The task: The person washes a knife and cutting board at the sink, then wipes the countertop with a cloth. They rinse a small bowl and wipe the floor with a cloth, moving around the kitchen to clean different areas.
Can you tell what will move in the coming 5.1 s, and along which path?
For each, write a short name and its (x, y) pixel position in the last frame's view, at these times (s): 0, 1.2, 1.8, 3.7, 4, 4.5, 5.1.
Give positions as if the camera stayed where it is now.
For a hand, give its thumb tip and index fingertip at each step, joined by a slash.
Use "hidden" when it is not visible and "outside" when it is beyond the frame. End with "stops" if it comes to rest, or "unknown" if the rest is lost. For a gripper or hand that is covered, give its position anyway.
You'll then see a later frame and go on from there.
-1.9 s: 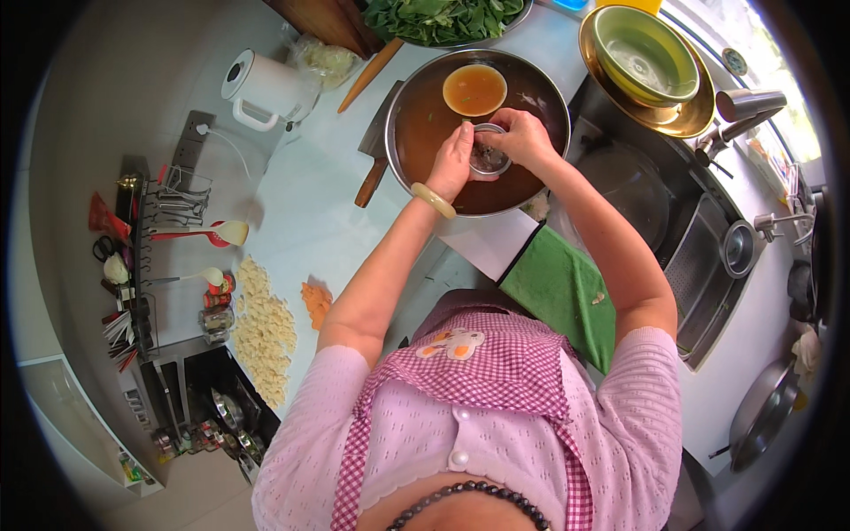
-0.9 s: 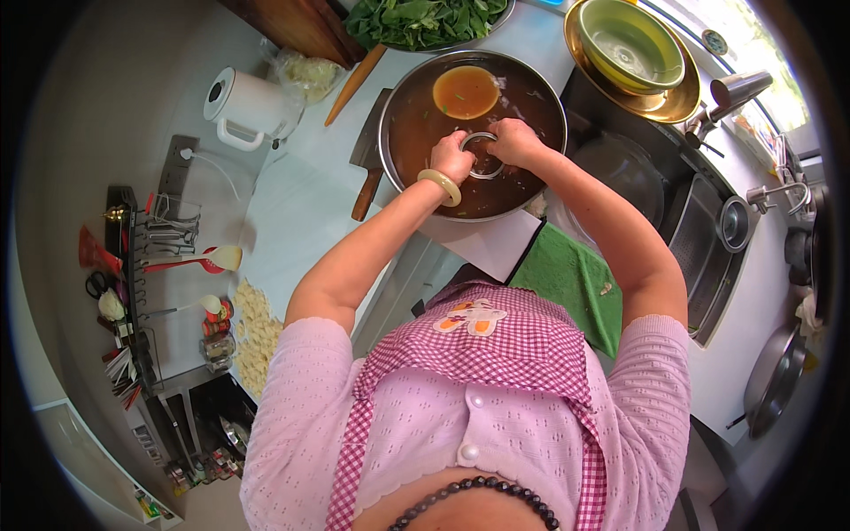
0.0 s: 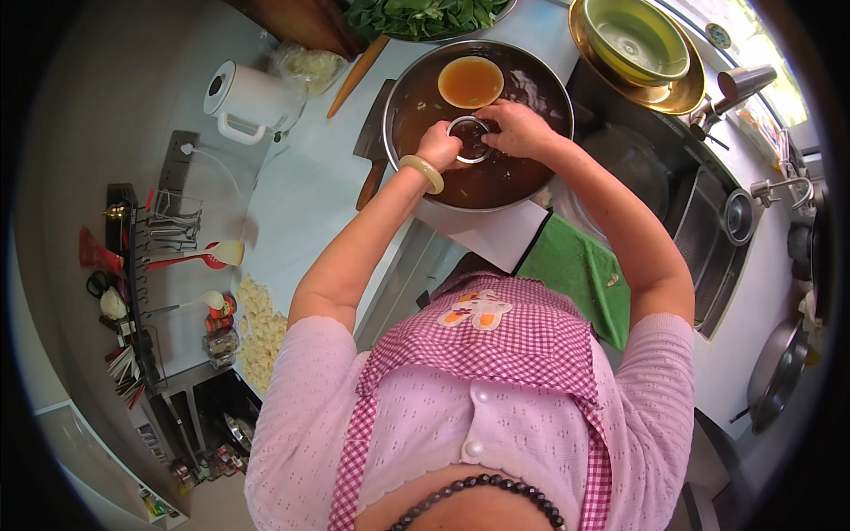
small metal sink strainer: (469, 139) (468, 137) (458, 126) (499, 138) (512, 115) (559, 113) hidden
left hand: (458, 143)/(464, 130) (450, 106)/(471, 122) (430, 101)/(466, 106) (456, 125)/(459, 131) (460, 138)/(457, 136) (455, 137)/(459, 125) (455, 153)/(458, 151)
right hand: (482, 136)/(477, 117) (483, 167)/(469, 156) (489, 144)/(478, 136) (510, 132)/(510, 127) (518, 117)/(509, 111) (562, 99)/(557, 99) (525, 174)/(529, 164)

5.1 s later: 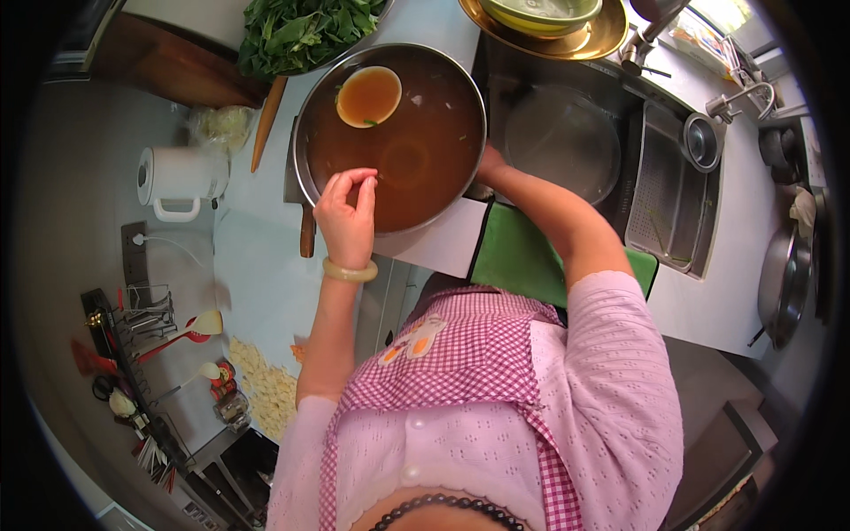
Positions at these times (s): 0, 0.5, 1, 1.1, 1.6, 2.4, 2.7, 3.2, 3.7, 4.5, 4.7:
green vegetable scraps: (661, 244) (661, 244) (661, 244) (661, 244) (661, 244) (654, 219) (652, 237) (655, 229) (646, 226) hidden hidden
left hand: (368, 180)/(371, 176) (365, 194)/(370, 189) (387, 171)/(389, 166) (410, 167)/(414, 162) (525, 240)/(527, 234) (515, 246)/(516, 239) stops
right hand: (463, 165)/(465, 153) (458, 151)/(464, 149) (577, 225)/(580, 216) (578, 250)/(584, 238) (596, 246)/(596, 240) (650, 231)/(655, 217) (649, 232)/(652, 227) (658, 230)/(659, 227) (649, 234)/(650, 230) (689, 203)/(687, 200) (685, 207)/(684, 206)

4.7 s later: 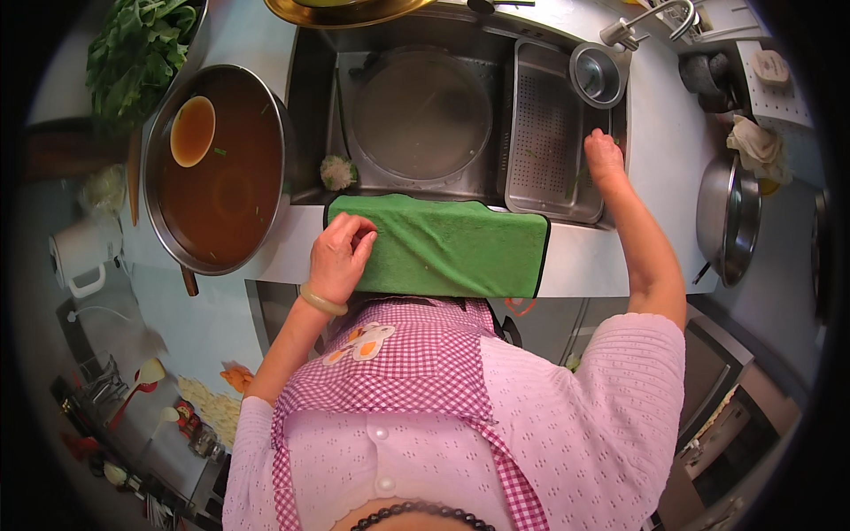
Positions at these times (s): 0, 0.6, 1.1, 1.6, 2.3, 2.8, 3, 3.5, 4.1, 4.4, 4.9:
green vegetable scraps: hidden (531, 148) (561, 133) (299, 329) (331, 440) (327, 440) (333, 439) (328, 440) stops
left hand: (373, 236)/(370, 232) (374, 240)/(374, 234) (395, 267)/(393, 263) (289, 349)/(295, 329) (337, 462)/(338, 448) (336, 444)/(334, 437) (350, 434)/(353, 432) (357, 426)/(354, 423) (377, 426)/(373, 422) (372, 429)/(368, 424) (372, 433)/(371, 427)
right hand: (594, 149)/(593, 148) (535, 155)/(537, 145) (561, 130)/(561, 130) (315, 309)/(312, 304) (330, 438)/(328, 432) (334, 430)/(329, 434) (331, 426)/(329, 431) (324, 426)/(325, 432) (321, 433)/(321, 439) (329, 430)/(327, 431) (389, 302)/(392, 295)

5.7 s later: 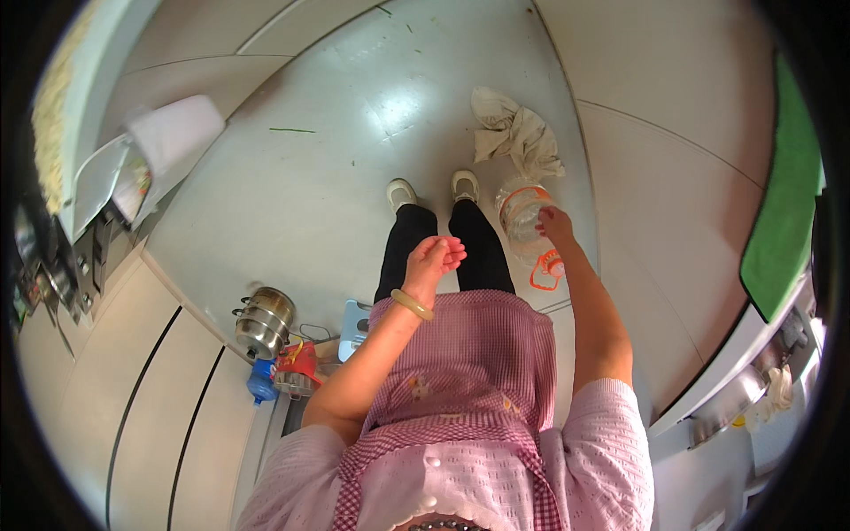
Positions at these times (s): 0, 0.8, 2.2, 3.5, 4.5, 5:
off-white cleaning cloth: (515, 134) (507, 125) (372, 234) (192, 278) (167, 290) (157, 299)
left hand: (442, 239)/(454, 241) (443, 181)/(435, 172) (371, 253)/(374, 238) (203, 335)/(207, 326) (212, 342)/(212, 335) (167, 337)/(165, 331)
right hand: (538, 212)/(537, 209) (528, 155)/(530, 157) (392, 245)/(406, 226) (165, 302)/(162, 288) (153, 319)/(150, 309) (145, 324)/(143, 314)

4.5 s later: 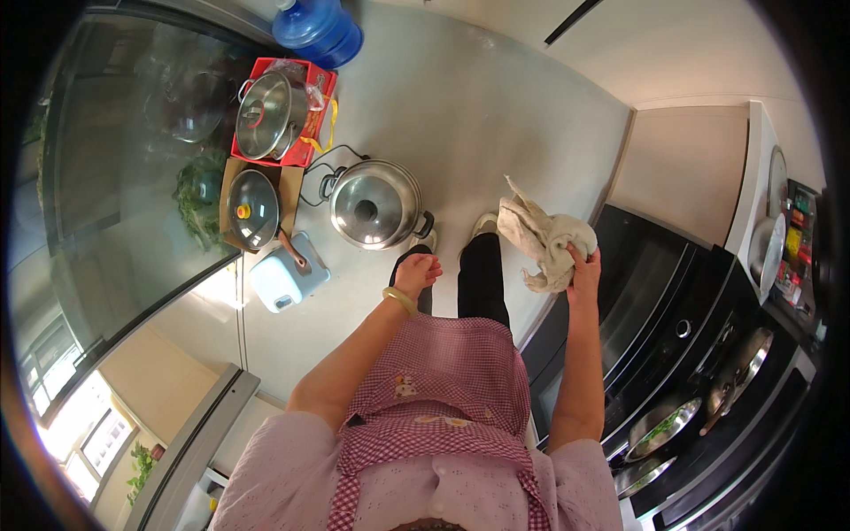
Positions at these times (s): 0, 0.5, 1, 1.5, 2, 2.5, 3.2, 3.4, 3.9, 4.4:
off-white cleaning cloth: (547, 242) (582, 193) (512, 88) (452, 47) (442, 60) (446, 38) (540, 163) (518, 112) (465, 80) (550, 173)
left hand: (430, 256)/(436, 258) (534, 228)/(538, 233) (502, 189)/(495, 190) (485, 170)/(481, 173) (466, 184)/(463, 182) (471, 191)/(470, 192) (468, 196)/(467, 196) (470, 197)/(468, 196) (466, 202)/(464, 203) (460, 204)/(458, 204)
right hand: (568, 243)/(581, 232) (601, 190)/(610, 183) (513, 80)/(523, 77) (451, 59)/(471, 45) (433, 79)/(433, 65) (472, 52)/(469, 42) (516, 167)/(536, 159) (504, 118)/(518, 109) (452, 85)/(452, 72) (554, 165)/(571, 159)

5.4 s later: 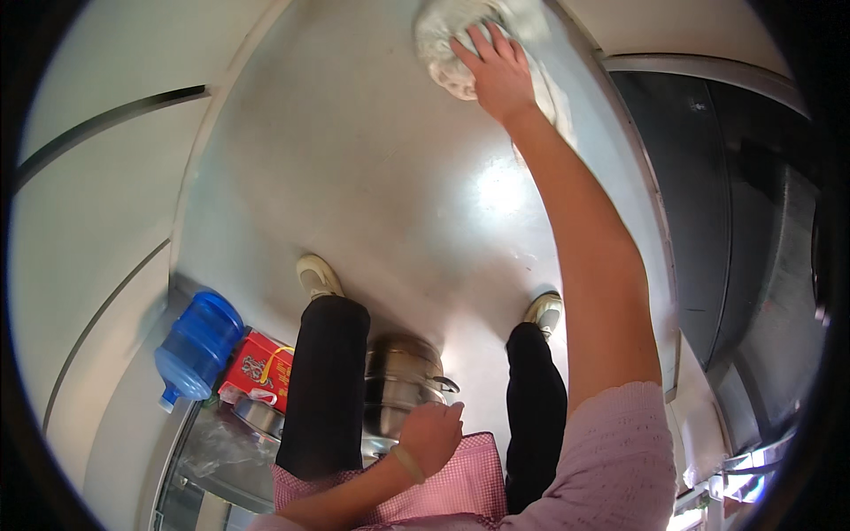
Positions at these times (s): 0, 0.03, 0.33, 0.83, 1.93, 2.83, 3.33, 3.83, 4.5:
off-white cleaning cloth: (485, 53) (467, 48) (600, 157) (490, 206) (520, 263) (592, 321) (578, 306) (578, 306) (606, 335)
left hand: (459, 424)/(459, 405) (458, 424)/(458, 405) (459, 428)/(461, 406) (458, 420)/(461, 402) (455, 437)/(456, 433) (457, 415)/(461, 401) (485, 377)/(486, 346) (527, 371)/(540, 327) (585, 342)/(595, 317)
right hand: (499, 89)/(476, 53) (490, 74)/(468, 41) (607, 163)/(623, 149) (459, 259)/(457, 246) (502, 300)/(502, 288) (580, 333)/(587, 323) (514, 409)/(516, 396) (542, 433)/(542, 424) (548, 449)/(547, 439)

